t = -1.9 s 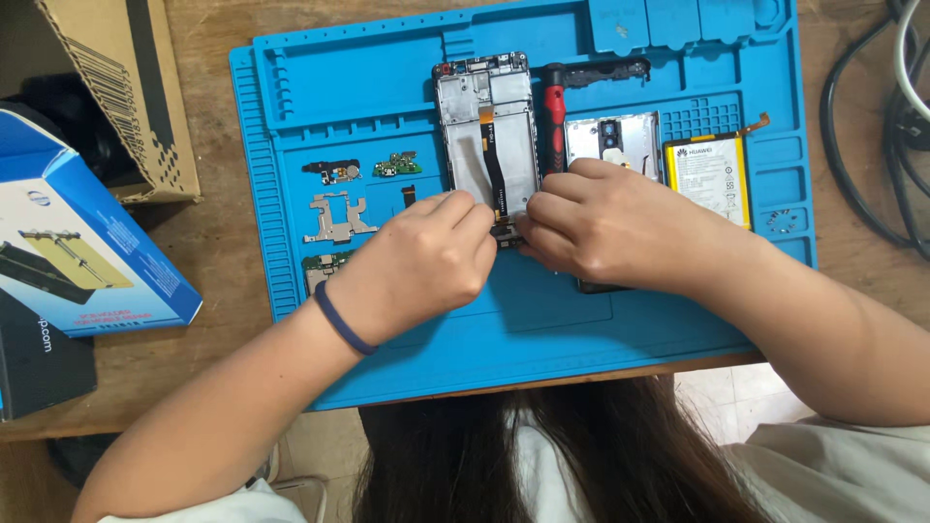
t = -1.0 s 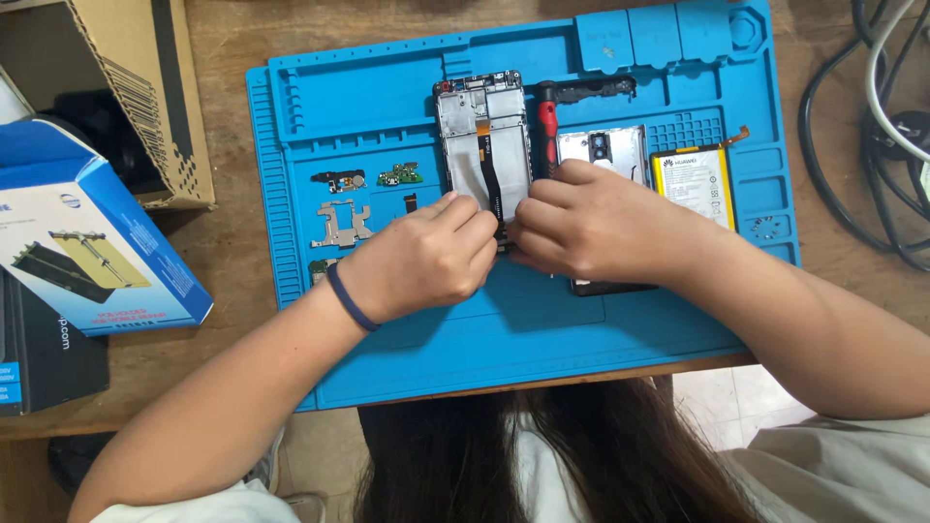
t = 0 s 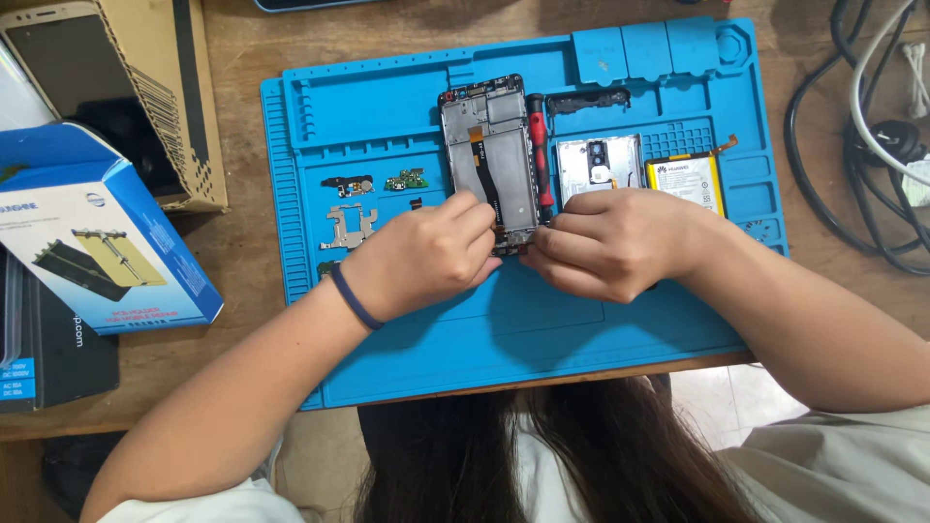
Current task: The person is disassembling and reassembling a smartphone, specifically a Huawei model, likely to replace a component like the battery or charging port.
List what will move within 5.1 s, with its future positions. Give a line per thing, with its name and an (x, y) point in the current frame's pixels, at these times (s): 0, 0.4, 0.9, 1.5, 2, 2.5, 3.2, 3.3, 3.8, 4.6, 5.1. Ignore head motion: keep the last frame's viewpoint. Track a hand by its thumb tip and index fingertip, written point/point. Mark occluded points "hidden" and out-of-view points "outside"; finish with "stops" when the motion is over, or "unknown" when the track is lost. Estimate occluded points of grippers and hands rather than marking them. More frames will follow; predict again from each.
left hand: (496, 246)/(481, 239) (489, 257)/(469, 239) (471, 265)/(470, 233) (460, 246)/(449, 231) (448, 243)/(440, 223) (454, 234)/(450, 215) (454, 243)/(457, 215) (456, 243)/(456, 210) (463, 254)/(466, 229) (472, 257)/(464, 235) (478, 262)/(460, 241)
right hand: (539, 262)/(533, 263) (540, 260)/(536, 263) (528, 213)/(537, 187) (523, 172)/(536, 113) (534, 175)/(539, 123) (542, 172)/(542, 106) (544, 172)/(538, 117) (542, 173)/(537, 121) (542, 174)/(539, 125) (542, 178)/(541, 128) (539, 175)/(544, 132)

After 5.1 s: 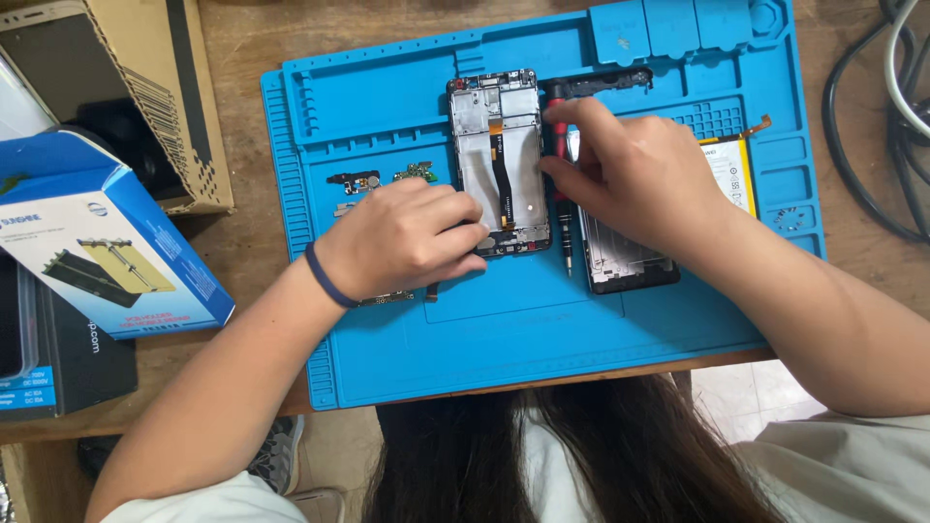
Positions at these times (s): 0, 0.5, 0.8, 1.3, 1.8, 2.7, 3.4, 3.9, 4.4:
left hand: (489, 257)/(470, 236) (486, 262)/(477, 229) (488, 258)/(481, 225) (490, 255)/(488, 214) (488, 256)/(486, 216) (479, 255)/(473, 233) (493, 232)/(483, 229) (487, 249)/(473, 230) (482, 255)/(474, 233)
right hand: (552, 163)/(557, 118) (531, 231)/(519, 224) (523, 234)/(516, 230) (520, 232)/(520, 231) (537, 205)/(532, 205) (585, 250)/(530, 239) (593, 230)/(575, 225) (587, 222)/(619, 221) (596, 218)/(619, 221)

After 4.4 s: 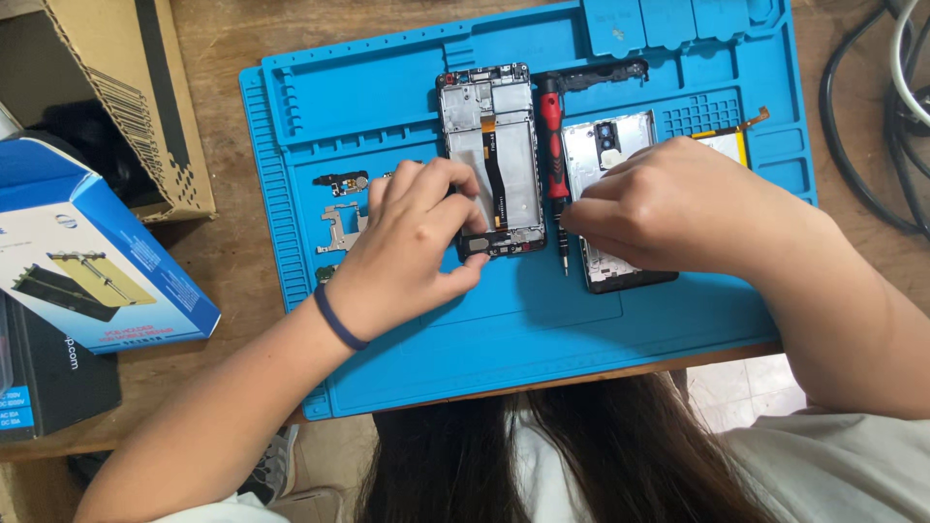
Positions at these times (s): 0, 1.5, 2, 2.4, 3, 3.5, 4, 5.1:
red and black screwdriver: (558, 170) (558, 170) (558, 170) (558, 170) (558, 170) (558, 170) (555, 178) (553, 268)
left hand: (477, 258)/(469, 237) (483, 338)/(503, 266) (490, 346)/(506, 270) (492, 346)/(508, 271) (481, 344)/(502, 286) (452, 332)/(511, 313) (476, 370)/(507, 362) (486, 389)/(507, 372)
right hand: (593, 218)/(617, 220) (629, 309)/(531, 271) (631, 309)/(529, 272) (628, 310)/(531, 270) (587, 258)/(578, 209) (536, 175)/(529, 96) (529, 137)/(549, 31) (580, 325)/(542, 246)

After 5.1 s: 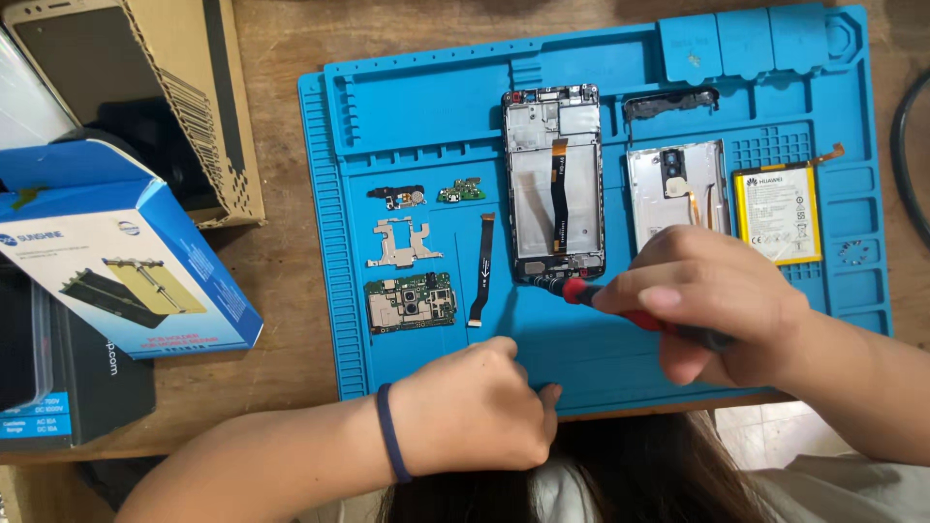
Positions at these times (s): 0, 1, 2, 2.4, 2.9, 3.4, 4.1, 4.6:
red and black screwdriver: (639, 311) (619, 206) (545, 388) (543, 384) (540, 394) (539, 387) (531, 377) (548, 386)
left hand: (529, 417)/(553, 402) (501, 288)/(532, 233) (498, 296)/(532, 239) (498, 292)/(532, 238) (501, 301)/(530, 238) (497, 310)/(528, 239) stops
right hand: (675, 377)/(643, 293) (641, 179)/(637, 178) (531, 448)/(510, 415) outside/(528, 410) outside/(534, 424) outside/(539, 415) (535, 491)/(534, 411) outside/(555, 422)

